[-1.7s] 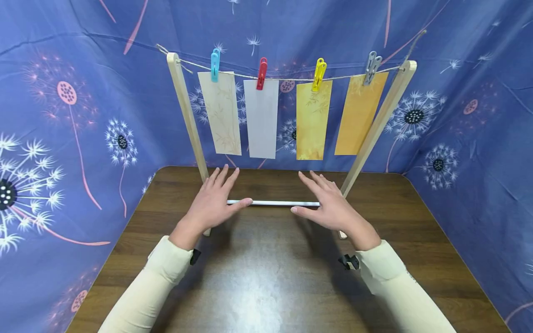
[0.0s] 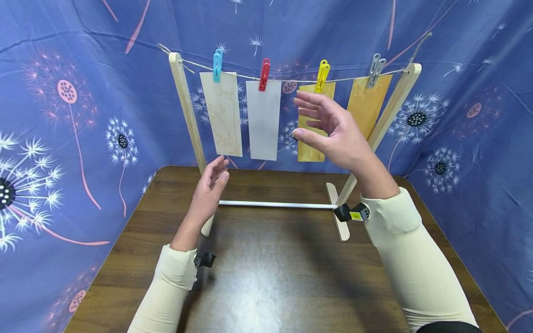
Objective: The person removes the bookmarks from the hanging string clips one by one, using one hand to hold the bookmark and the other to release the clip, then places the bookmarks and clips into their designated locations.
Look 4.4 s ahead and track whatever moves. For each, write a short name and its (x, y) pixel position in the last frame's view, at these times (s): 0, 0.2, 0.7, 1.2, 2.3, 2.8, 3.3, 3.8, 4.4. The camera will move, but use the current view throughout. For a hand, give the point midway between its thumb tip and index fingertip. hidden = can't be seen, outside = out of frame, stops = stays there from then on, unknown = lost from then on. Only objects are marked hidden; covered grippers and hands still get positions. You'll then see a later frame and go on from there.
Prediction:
left hand: (228, 166) (226, 165) (224, 163) (226, 160) (226, 150) (225, 150) (224, 151) (222, 151) (220, 156)
right hand: (300, 111) (296, 101) (278, 74) (257, 61) (222, 49) (215, 51) (216, 56) (218, 53) (222, 39)

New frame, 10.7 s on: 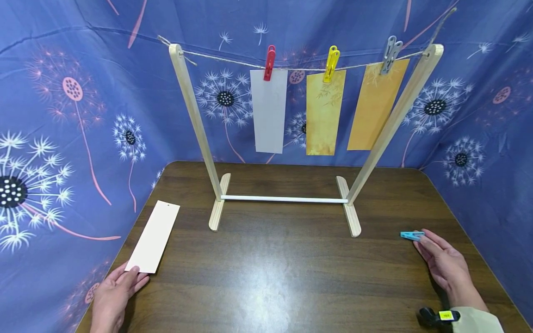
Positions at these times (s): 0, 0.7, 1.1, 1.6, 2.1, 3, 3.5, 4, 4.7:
left hand: (135, 266) (134, 266) (134, 266) (132, 268) (129, 267) (138, 255) (154, 232) (172, 205) (203, 180)
right hand: (431, 237) (429, 237) (431, 237) (437, 237) (445, 231) (442, 209) (441, 195) (442, 175) (440, 132)

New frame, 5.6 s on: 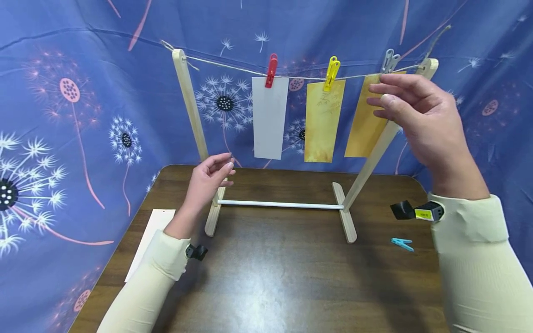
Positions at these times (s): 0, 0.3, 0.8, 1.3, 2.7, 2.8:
left hand: (235, 160) (242, 154) (252, 146) (261, 144) (262, 149) (262, 149)
right hand: (394, 90) (372, 74) (341, 54) (307, 45) (277, 58) (277, 59)

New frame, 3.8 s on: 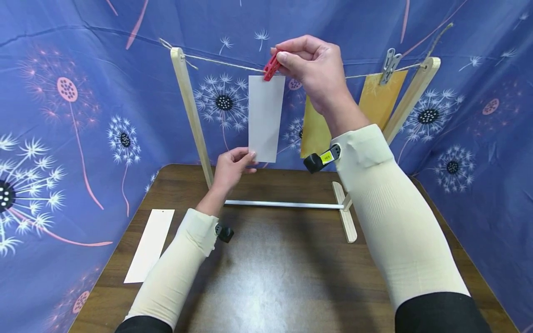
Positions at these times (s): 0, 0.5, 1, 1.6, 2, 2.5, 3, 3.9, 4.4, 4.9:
white bookmark: (265, 120) (262, 123) (256, 130) (245, 140) (227, 142) (204, 149) (181, 160) (162, 184) (162, 203) (161, 218)
red clothespin: (272, 66) (277, 56) (292, 67) (323, 88) (338, 103) (353, 122) (366, 140) (379, 176) (389, 192) (395, 209)
left hand: (260, 151) (257, 154) (250, 161) (237, 174) (222, 181) (201, 189) (180, 203) (160, 225) (155, 241) (149, 253)
right hand: (283, 48) (291, 38) (309, 51) (342, 74) (358, 91) (375, 112) (388, 132) (400, 173) (407, 193) (416, 210)

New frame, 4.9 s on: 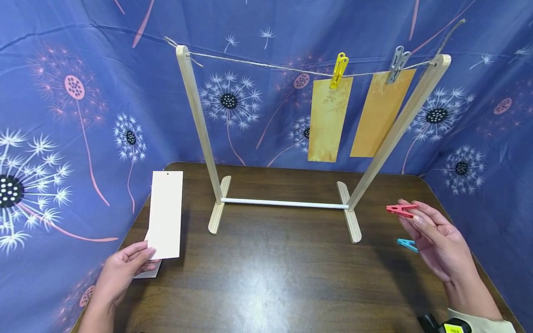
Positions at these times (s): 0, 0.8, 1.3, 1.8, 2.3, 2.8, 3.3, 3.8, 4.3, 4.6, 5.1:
white bookmark: (166, 216) (164, 234) (161, 246) (160, 251) (159, 252) stops
red clothespin: (401, 210) (410, 238) (409, 259) (408, 268) stops
left hand: (154, 250) (146, 263) (143, 273) (142, 277) (142, 279) (142, 280) (142, 280) (141, 281) (141, 281) (140, 281) (140, 270)
right hand: (423, 212) (433, 242) (432, 264) (430, 273) (428, 274) (428, 273) (430, 272) (432, 272) (434, 273) (437, 272) (450, 256)

